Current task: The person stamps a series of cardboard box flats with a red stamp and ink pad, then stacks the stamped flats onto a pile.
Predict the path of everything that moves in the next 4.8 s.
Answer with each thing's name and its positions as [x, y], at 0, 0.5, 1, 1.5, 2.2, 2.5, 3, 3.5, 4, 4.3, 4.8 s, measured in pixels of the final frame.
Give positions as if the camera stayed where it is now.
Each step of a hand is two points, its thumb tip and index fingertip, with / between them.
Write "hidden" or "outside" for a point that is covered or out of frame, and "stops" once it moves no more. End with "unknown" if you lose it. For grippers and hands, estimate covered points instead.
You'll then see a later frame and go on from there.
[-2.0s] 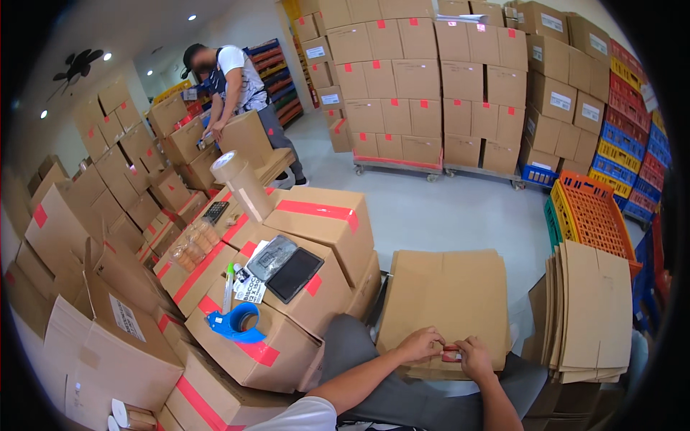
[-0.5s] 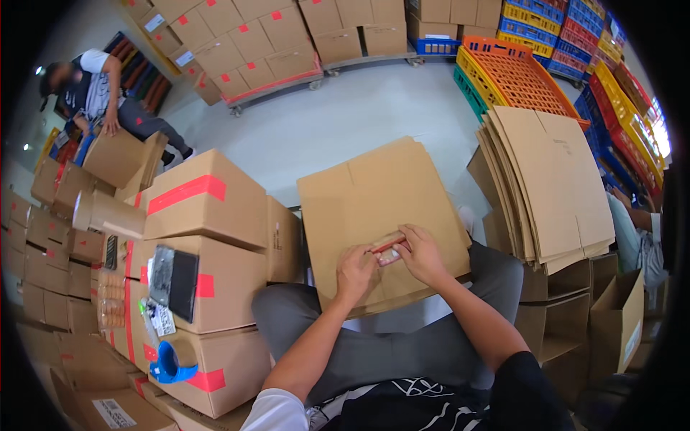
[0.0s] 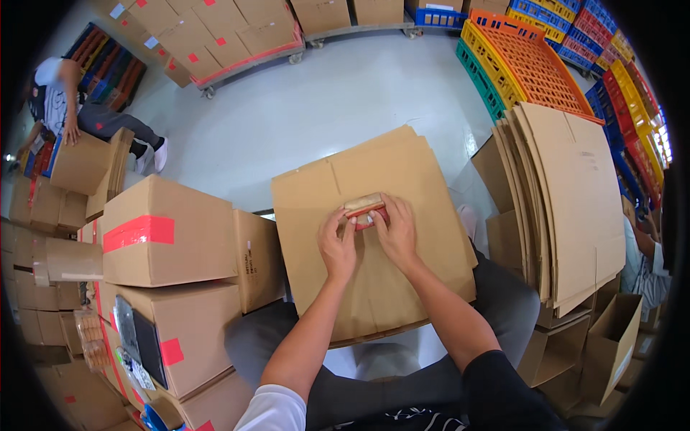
red wooden stamp: [365, 211] [369, 208] [368, 207] [368, 206] [368, 205] [369, 206] [369, 206] [369, 207] [354, 189] [278, 244] [291, 249]
left hand: [353, 219]/[346, 211] [358, 215]/[350, 208] [358, 213]/[350, 206] [357, 213]/[350, 206] [356, 213]/[349, 207] [357, 213]/[350, 207] [359, 213]/[355, 197] [359, 212]/[352, 209] [345, 194]/[344, 202] [280, 252]/[288, 243] [294, 256]/[302, 252]
right hand: [375, 213]/[384, 194] [380, 210]/[388, 192] [378, 208]/[387, 191] [378, 208]/[386, 191] [378, 207]/[387, 191] [378, 208]/[386, 191] [384, 208]/[380, 194] [384, 203]/[387, 198] [384, 195]/[389, 176] [445, 239]/[457, 228] [438, 233]/[450, 229]

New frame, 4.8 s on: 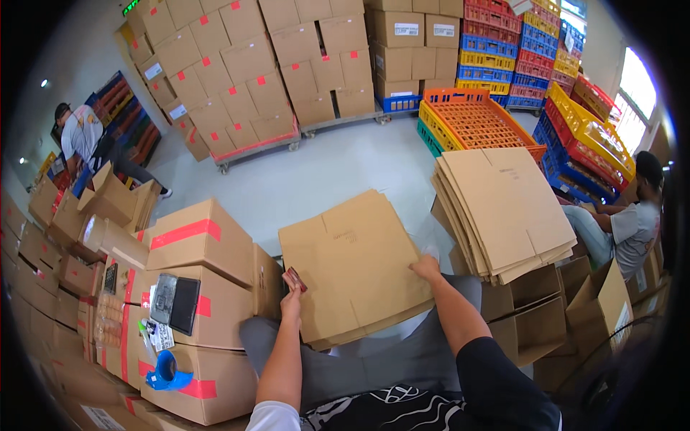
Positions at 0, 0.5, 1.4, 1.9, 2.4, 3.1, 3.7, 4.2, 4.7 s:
red wooden stamp: [295, 280] [293, 270] [272, 269] [268, 262] [281, 260] [357, 290] [187, 297] [194, 310] [194, 315]
cardboard box flat: [351, 266] [355, 259] [341, 198] [455, 163] [512, 209] [510, 201] stops
left hand: [297, 284]/[303, 285] [291, 275]/[302, 271] [272, 281]/[279, 266] [273, 274]/[279, 258] [282, 274]/[290, 261] [354, 288]/[349, 283] [296, 262]/[301, 267] [293, 261]/[303, 259] [287, 265]/[291, 265]
right hand: [408, 265]/[418, 262] [357, 337]/[361, 335] [365, 290]/[357, 288] [501, 222]/[492, 216] [544, 249]/[567, 252] [364, 289]/[359, 282] [193, 283]/[180, 283] [199, 293]/[185, 299] [197, 299]/[179, 305]

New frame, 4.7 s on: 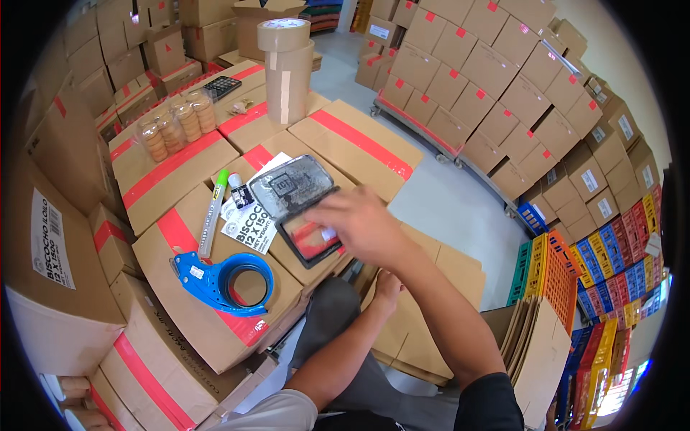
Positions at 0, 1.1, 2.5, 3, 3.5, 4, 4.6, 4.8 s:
red wooden stamp: [314, 235] [439, 310] [435, 285] [434, 284] stops
left hand: [403, 260]/[405, 263] [433, 283]/[436, 281] [428, 283]/[425, 276] [428, 283]/[426, 275] [428, 282]/[426, 275] [427, 283]/[427, 273] [424, 279]/[424, 275] [422, 281]/[422, 276]
right hand: [335, 223]/[309, 209] [452, 311]/[448, 302] [438, 290]/[448, 286] [435, 290]/[447, 285] [433, 289]/[446, 286] [433, 289]/[446, 285] [434, 293]/[441, 283] [434, 291]/[435, 287]

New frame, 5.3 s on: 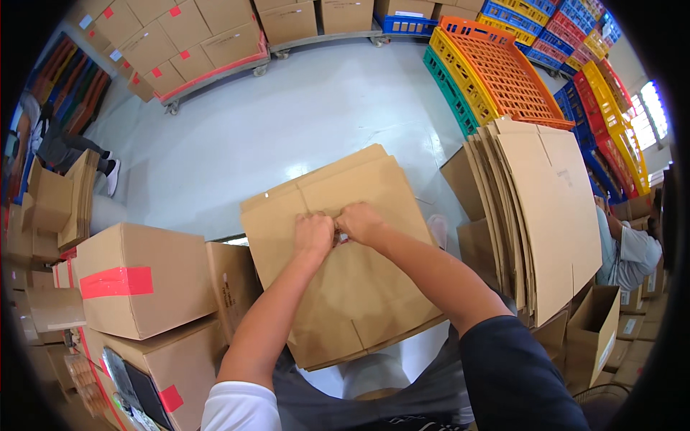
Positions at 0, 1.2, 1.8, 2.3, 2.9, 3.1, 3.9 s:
red wooden stamp: [340, 231] [340, 230] [335, 229] [261, 290] [243, 275] [236, 266] [227, 274]
cardboard box flat: [341, 259] [341, 259] [341, 259] [340, 251] [347, 255] [376, 242] [358, 186]
left hand: [330, 236]/[323, 231] [335, 237]/[324, 232] [325, 224]/[322, 222] [263, 292]/[268, 287] [248, 274]/[259, 269] [238, 274]/[252, 267] [230, 286]/[241, 270]
right hand: [350, 231]/[350, 228] [355, 233]/[354, 226] [346, 228]/[342, 211] [411, 255]/[423, 244] [420, 253]/[422, 225] [496, 258]/[468, 224] [392, 266]/[385, 252]

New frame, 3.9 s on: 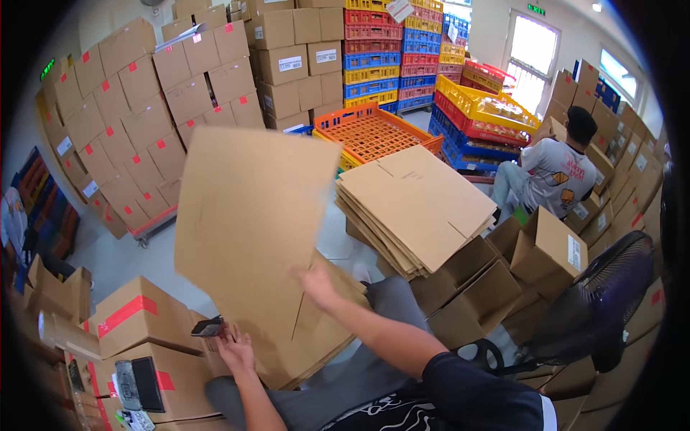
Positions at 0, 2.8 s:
red wooden stamp: [208, 328] [302, 319]
cardboard box flat: [257, 232] [412, 206]
right hand: [287, 266]/[286, 265] [308, 320]/[307, 317]

